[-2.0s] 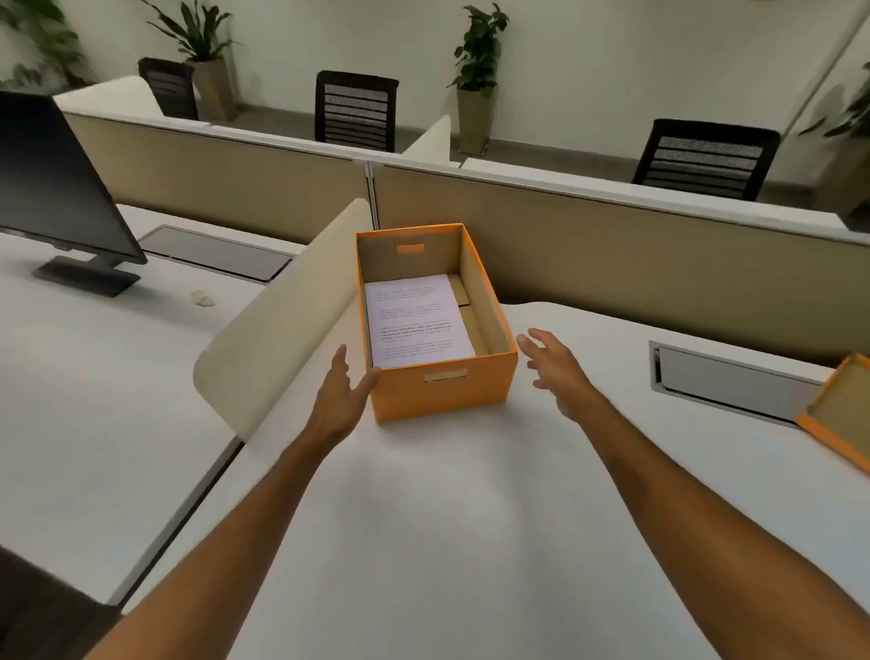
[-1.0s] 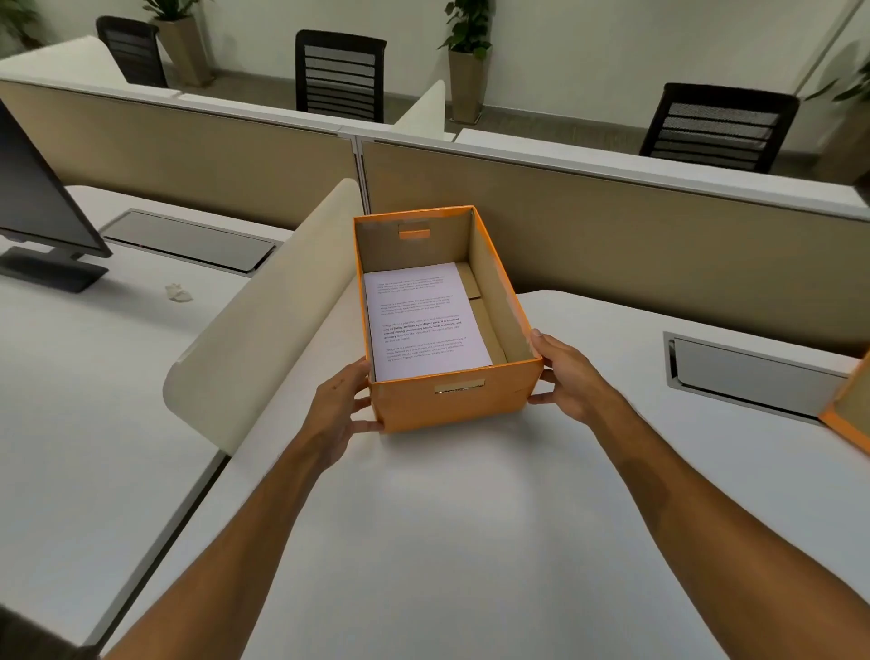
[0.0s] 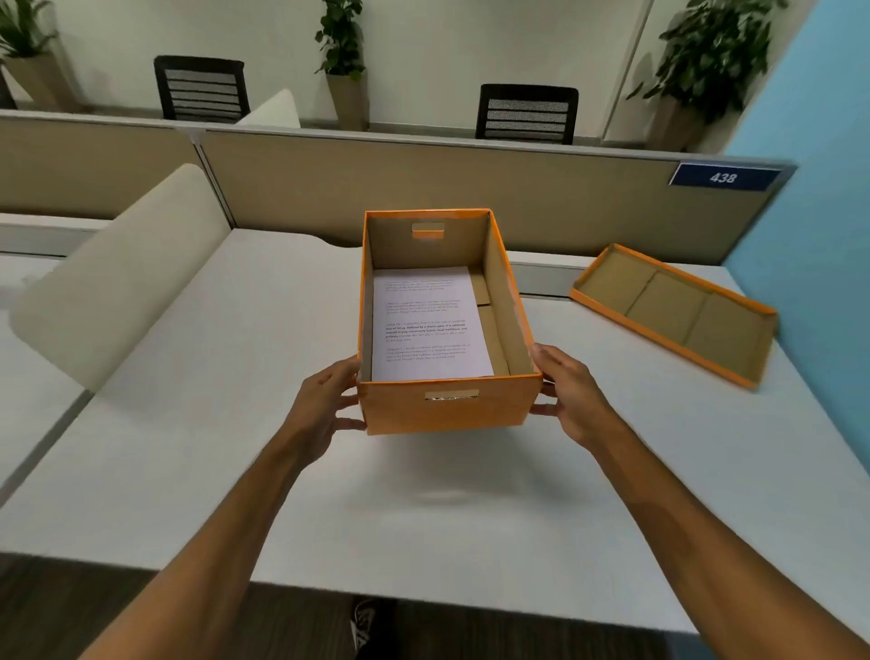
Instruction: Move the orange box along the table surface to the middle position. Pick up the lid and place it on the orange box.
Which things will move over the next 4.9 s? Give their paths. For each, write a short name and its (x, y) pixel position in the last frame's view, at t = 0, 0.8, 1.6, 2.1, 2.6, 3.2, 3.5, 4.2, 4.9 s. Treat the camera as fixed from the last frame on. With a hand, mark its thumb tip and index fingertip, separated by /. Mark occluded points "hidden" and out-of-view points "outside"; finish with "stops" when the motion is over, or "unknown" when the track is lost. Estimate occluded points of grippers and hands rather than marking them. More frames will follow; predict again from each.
orange cardboard box: (442, 323) (512, 417) (498, 416) stops
orange box lid: (676, 313) (676, 313) (676, 313) (676, 313) (676, 313) (676, 313) (676, 313) (663, 307) (684, 276)
left hand: (359, 355)/(374, 357) (427, 469)/(441, 466) (419, 480)/(411, 464) (555, 472)/(536, 427) (713, 411)/(694, 378) (732, 364)/(691, 342) (702, 344)/(662, 340) (687, 335)/(683, 336) (740, 320)/(716, 311)
right hand: (536, 346)/(521, 347) (627, 487)/(608, 473) (628, 502)/(610, 493) (674, 503)/(677, 479) (783, 447)/(776, 428) (795, 391)/(788, 384) (793, 375)/(787, 373) (765, 358)/(763, 354) (768, 370)/(789, 345)

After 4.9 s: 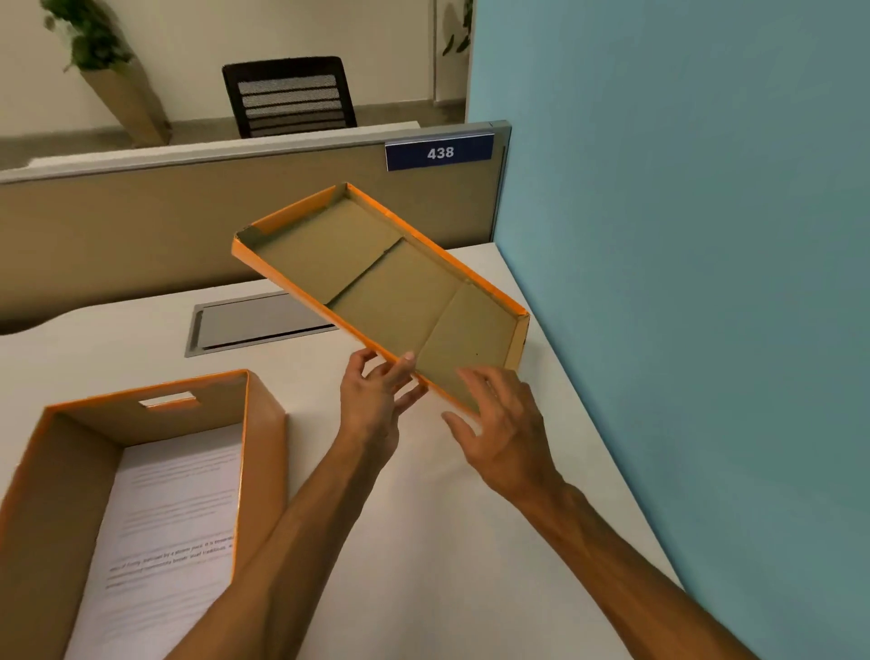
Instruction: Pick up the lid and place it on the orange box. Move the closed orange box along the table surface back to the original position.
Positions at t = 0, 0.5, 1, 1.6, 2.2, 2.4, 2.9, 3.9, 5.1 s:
orange box lid: (387, 293) (280, 264) (233, 243) (69, 452) (119, 547) (133, 552) (139, 552) (183, 538) (192, 546)
left hand: (410, 356)/(394, 345) (373, 383)/(322, 360) (112, 451)/(121, 414) outside outside outside outside outside outside/(3, 460)
right hand: (442, 415)/(465, 373) (395, 443)/(414, 417) (267, 513)/(298, 460) outside/(155, 564) outside/(211, 628) outside/(227, 624) outside/(243, 615) (195, 461)/(234, 410) (220, 422)/(246, 385)

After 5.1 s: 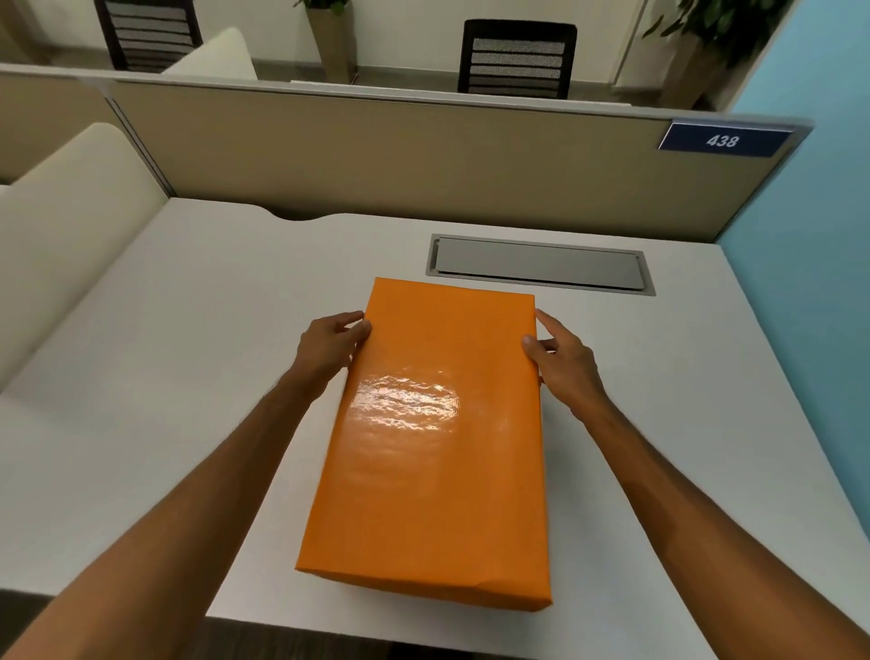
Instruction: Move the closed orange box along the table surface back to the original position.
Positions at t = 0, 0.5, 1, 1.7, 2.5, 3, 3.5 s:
orange cardboard box: (423, 580) (423, 580) (424, 583) (378, 527) (197, 388) (144, 339) (141, 320)
orange box lid: (440, 426) (439, 428) (436, 434) (364, 379) (186, 258) (136, 225) (135, 210)
left hand: (366, 317)/(360, 312) (335, 415)/(338, 397) (337, 456)/(335, 431) (261, 414)/(260, 391) (92, 273)/(106, 265) (61, 237)/(70, 234) (62, 217)/(73, 215)
right hand: (527, 333)/(540, 309) (537, 434)/(545, 413) (521, 485)/(537, 447) (459, 411)/(475, 374) (253, 283)/(288, 270) (178, 244)/(218, 238) (177, 228)/(214, 223)

